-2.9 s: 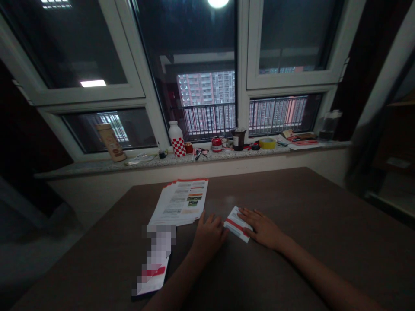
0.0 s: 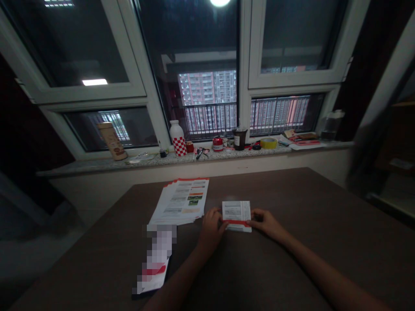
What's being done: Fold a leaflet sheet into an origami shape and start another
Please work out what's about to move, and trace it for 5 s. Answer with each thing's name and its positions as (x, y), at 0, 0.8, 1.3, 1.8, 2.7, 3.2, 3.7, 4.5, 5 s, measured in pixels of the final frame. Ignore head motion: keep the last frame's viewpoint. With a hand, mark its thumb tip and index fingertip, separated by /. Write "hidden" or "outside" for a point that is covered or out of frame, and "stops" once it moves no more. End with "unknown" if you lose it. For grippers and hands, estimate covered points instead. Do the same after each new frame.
folded white leaflet with red stripe: (237, 217) (236, 219) (237, 224) (236, 228) stops
left hand: (225, 222)/(224, 222) (221, 218)/(224, 217) (228, 226)/(229, 217) (235, 232)/(232, 221) (237, 236)/(235, 219) (238, 235)/(235, 220) (237, 236)/(235, 220) (238, 237)/(235, 221) (236, 232)/(235, 219)
right hand: (246, 222)/(246, 218) (246, 230)/(243, 224) (247, 222)/(240, 215) (247, 224)/(243, 224) (245, 221)/(236, 211) (249, 224)/(242, 219) (251, 227)/(252, 228) (252, 227)/(258, 231) (243, 234)/(238, 220)

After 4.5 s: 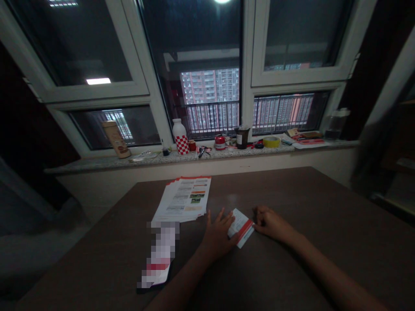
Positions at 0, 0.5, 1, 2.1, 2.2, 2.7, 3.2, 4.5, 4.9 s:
left hand: (240, 235)/(238, 219) (239, 230)/(238, 217) (235, 225)/(232, 212) (237, 232)/(232, 225) (237, 233)/(233, 226) (239, 237)/(233, 231) (236, 235)/(230, 233) (233, 230)/(234, 223) (233, 226)/(234, 224)
right hand: (255, 225)/(261, 229) (246, 232)/(240, 218) (244, 237)/(238, 217) unknown

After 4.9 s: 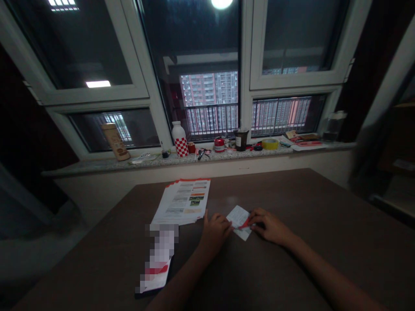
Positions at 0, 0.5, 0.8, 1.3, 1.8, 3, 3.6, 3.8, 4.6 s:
left hand: (232, 228)/(233, 226) (231, 227)/(230, 228) (229, 224)/(228, 228) (229, 223)/(232, 216) (232, 223)/(232, 224) (233, 223)/(235, 222) stops
right hand: (253, 227)/(247, 226) (250, 220)/(249, 223) (249, 219)/(249, 222) (248, 218)/(245, 216) (244, 223)/(241, 219) stops

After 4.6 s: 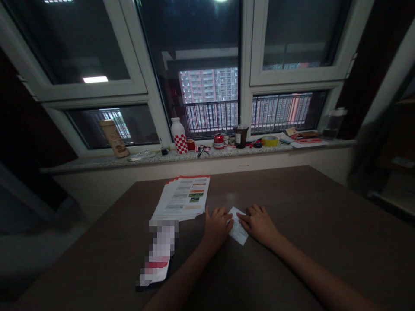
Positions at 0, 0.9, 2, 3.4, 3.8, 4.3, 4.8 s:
left hand: (232, 221)/(234, 217) (235, 223)/(234, 217) (232, 225)/(231, 216) (224, 229)/(232, 217) (222, 230)/(232, 217) (227, 236)/(230, 219) (239, 238)/(237, 226)
right hand: (241, 221)/(237, 215) (240, 222)/(238, 214) (242, 222)/(239, 212) (254, 225)/(242, 218) (255, 224)/(243, 215) (254, 218)/(244, 217) (247, 217)/(242, 216)

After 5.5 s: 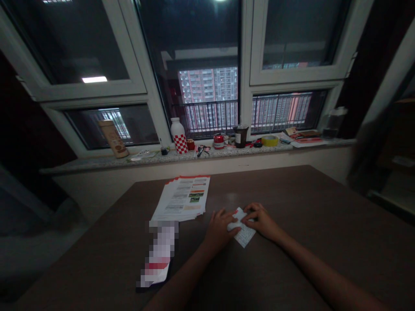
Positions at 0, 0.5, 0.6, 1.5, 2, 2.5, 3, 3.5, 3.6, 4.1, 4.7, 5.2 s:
right hand: (244, 222)/(242, 222) (244, 213)/(241, 212) (244, 212)/(240, 210) (243, 217)/(241, 214) (243, 219)/(241, 215) (244, 226)/(241, 215) (248, 236)/(240, 214) (249, 238)/(240, 215) (249, 239)/(240, 215) (250, 241)/(241, 214) (248, 222)/(245, 222) (248, 228)/(245, 227)

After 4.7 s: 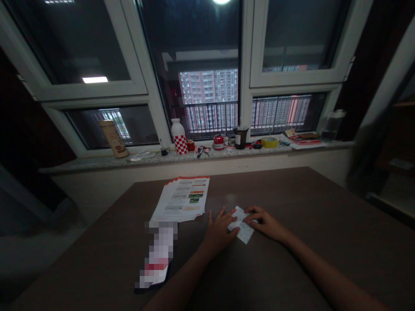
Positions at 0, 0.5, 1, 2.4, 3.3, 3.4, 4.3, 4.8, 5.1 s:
right hand: (247, 223)/(244, 223) (247, 229)/(245, 228) (246, 224)/(242, 222) (244, 215)/(239, 209) (243, 222)/(241, 216) (243, 222)/(240, 216) (248, 239)/(243, 218) (247, 224)/(244, 223) (245, 220)/(242, 219)

